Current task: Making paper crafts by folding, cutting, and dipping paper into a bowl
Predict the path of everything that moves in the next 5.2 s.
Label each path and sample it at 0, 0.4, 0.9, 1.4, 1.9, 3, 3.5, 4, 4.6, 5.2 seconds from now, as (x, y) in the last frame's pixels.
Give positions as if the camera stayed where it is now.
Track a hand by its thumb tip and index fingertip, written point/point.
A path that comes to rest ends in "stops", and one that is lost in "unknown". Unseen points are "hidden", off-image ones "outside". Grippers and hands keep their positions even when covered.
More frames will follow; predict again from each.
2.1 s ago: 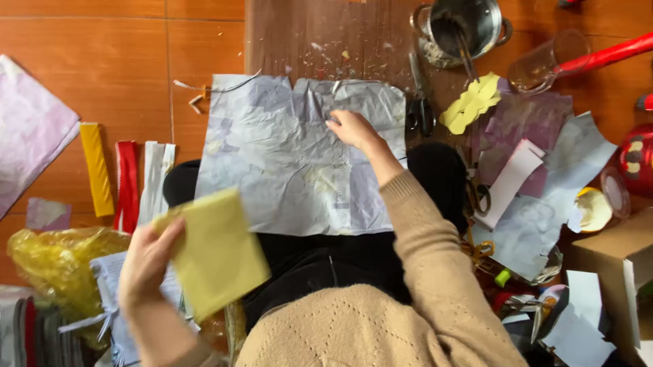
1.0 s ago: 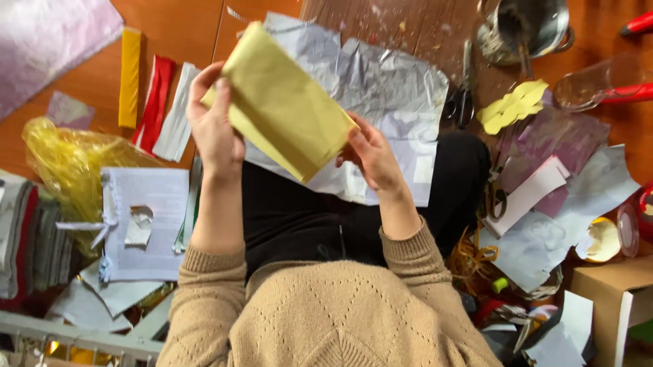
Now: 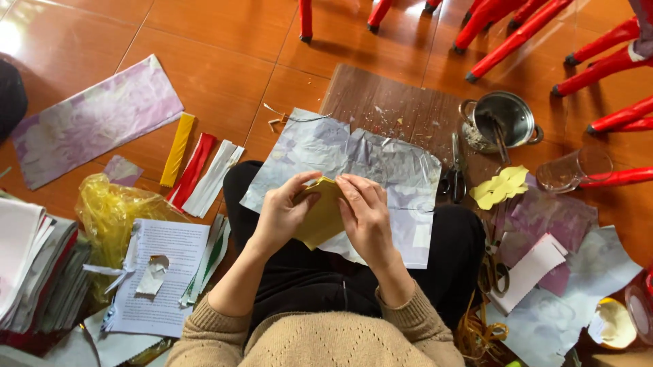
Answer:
folded yellow paper: (321, 212) (318, 217) (319, 218) (318, 221) (321, 220) (330, 207) (334, 212) (325, 211) (343, 195) (331, 140)
left hand: (320, 196)/(322, 172) (317, 201)/(318, 175) (318, 204)/(317, 173) (315, 200)/(316, 171) (323, 213)/(322, 185) (316, 200)/(314, 198) (335, 202)/(324, 198) (311, 191)/(306, 192) (313, 171)/(303, 183) (295, 128)/(299, 127)
right hand: (337, 197)/(336, 180) (336, 196)/(333, 180) (332, 195)/(332, 186) (329, 198)/(332, 183) (334, 197)/(338, 179) (356, 185)/(359, 192) (346, 199)/(348, 197) (354, 218)/(366, 217) (402, 189)/(402, 190) (626, 46)/outside

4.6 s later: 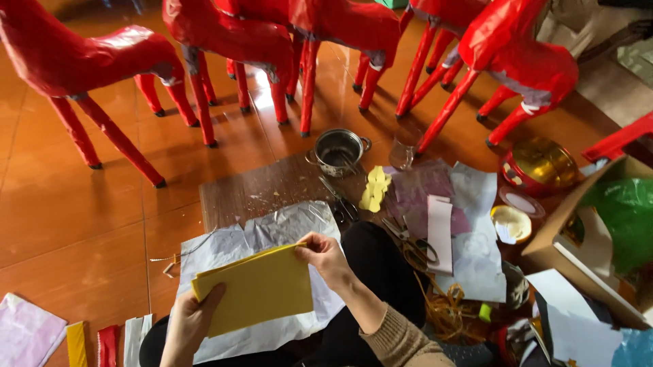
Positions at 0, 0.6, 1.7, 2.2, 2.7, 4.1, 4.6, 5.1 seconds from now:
folded yellow paper: (257, 288) (212, 255) (248, 261) (260, 231) (277, 256) (272, 251) stops
left hand: (222, 288)/(221, 304) (170, 270)/(176, 265) (241, 285)/(239, 286) (249, 247)/(248, 250) (264, 272)/(262, 275) (249, 252)/(247, 261) (248, 249)/(244, 259) (243, 249)/(242, 253)
right hand: (295, 249)/(297, 250) (352, 79)/(358, 41) (272, 227)/(285, 241) (265, 203)/(273, 209) (276, 263)/(276, 250) (296, 241)/(298, 241) (288, 233)/(297, 235) (291, 229)/(294, 226)

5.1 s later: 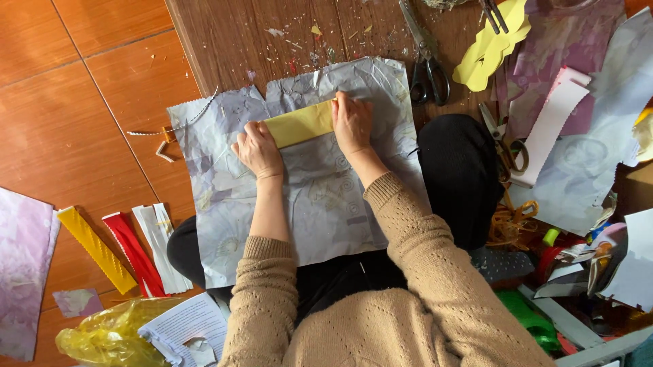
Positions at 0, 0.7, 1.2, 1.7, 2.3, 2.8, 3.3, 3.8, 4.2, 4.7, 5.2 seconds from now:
folded yellow paper: (299, 124) (307, 121) (302, 124) (299, 118) (297, 125) (304, 125) (306, 120) (307, 187) (303, 196) (253, 207) (213, 227)
gold-handled scissors: (505, 146) (505, 146) (505, 146) (505, 146) (513, 150) (393, 205) (336, 192) (352, 221) (359, 237) (340, 204) (362, 241)
left hand: (259, 123)/(258, 128) (315, 129)/(316, 103) (301, 144)/(286, 113) (292, 145)/(269, 116) (268, 164)/(255, 153) (268, 160)/(261, 148) (279, 150)/(273, 149) (256, 224)/(249, 217) (303, 243)/(288, 232) (268, 235)/(255, 231) (231, 262)/(209, 253)
right hand: (331, 100)/(337, 96) (339, 97)/(349, 87) (315, 138)/(326, 107) (406, 129)/(414, 110) (510, 168)/(528, 141) (381, 207)/(389, 207) (338, 209)/(339, 182) (357, 199)/(340, 195) (334, 224)/(338, 213) (344, 216)/(341, 187) (354, 276)/(355, 237)

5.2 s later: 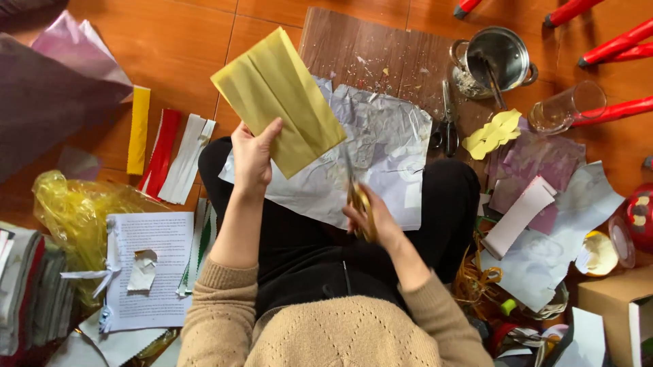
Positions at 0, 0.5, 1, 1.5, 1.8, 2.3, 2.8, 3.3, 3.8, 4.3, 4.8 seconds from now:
folded yellow paper: (279, 102) (306, 118) (309, 119) (325, 131) (334, 139) (342, 138) (333, 142) (315, 149) (327, 145) (339, 148) (338, 135)
gold-handled scissors: (356, 196) (341, 210) (344, 211) (350, 208) (353, 204) (356, 202) (355, 205) (356, 201) (359, 198) (357, 187) (351, 143)
left hand: (283, 118)/(270, 110) (307, 131)/(296, 123) (311, 133)/(300, 124) (327, 140)/(317, 131) (337, 147)/(329, 139) (305, 176)/(286, 188) (331, 128)/(318, 115) (326, 131)/(314, 120) (334, 133)/(321, 115) (343, 135)/(329, 121) (337, 123)/(330, 113)
right hand: (340, 212)/(352, 191) (332, 217)/(326, 199) (334, 213)/(331, 204) (339, 208)/(334, 203) (345, 200)/(340, 204) (345, 197)/(343, 194) (346, 204)/(348, 198) (352, 204)/(340, 191) (361, 194)/(343, 188) (347, 182)/(344, 178) (336, 132)/(334, 142)

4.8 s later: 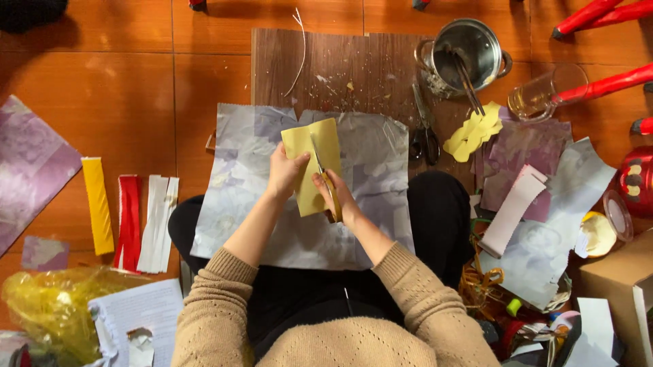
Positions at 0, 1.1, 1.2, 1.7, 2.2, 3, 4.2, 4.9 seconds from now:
folded yellow paper: (313, 163) (313, 197) (322, 214) (353, 230) (368, 297) (342, 277) (337, 233) (333, 247)
gold-handled scissors: (326, 181) (370, 155) stops
left hand: (309, 154)/(299, 144) (325, 198)/(329, 144) (338, 216)/(348, 167) (297, 236)/(297, 227) (303, 333)/(315, 333) (345, 278)/(337, 290) (333, 242)/(333, 249) (329, 246)/(333, 260)
right hand: (308, 173)/(309, 180) (355, 168)/(351, 141) (346, 201)/(342, 183) (402, 227)/(401, 219) (421, 273)/(418, 272) (389, 249)/(383, 274) (331, 225)/(335, 225) (344, 210)/(345, 213)

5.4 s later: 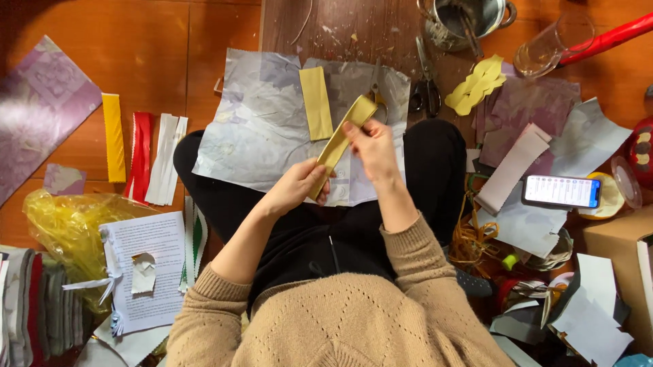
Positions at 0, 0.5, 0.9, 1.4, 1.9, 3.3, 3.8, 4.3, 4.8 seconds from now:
folded yellow paper: (341, 143) (346, 129) (387, 115) (365, 126) (333, 131) (228, 97) (243, 113) (263, 126) (254, 119)
gold-handled scissors: (375, 97) (375, 97) (375, 97) (375, 97) (375, 97) (342, 127) (327, 160) (338, 160) (336, 160)
left hand: (325, 166)/(332, 174) (321, 165)/(327, 178) (307, 171)/(314, 180) (324, 162)/(328, 157) (315, 161)/(312, 161) (277, 106)/(264, 96) (298, 107)/(282, 101) (321, 110)/(312, 109) (328, 108)/(302, 98)
right hand: (342, 124)/(346, 132) (321, 146)/(326, 145) (358, 126)/(364, 128) (345, 124)/(349, 130) (313, 146)/(317, 143) (326, 140)/(329, 119) (318, 170)/(305, 139) (327, 158)/(314, 154) (327, 160)/(314, 152)

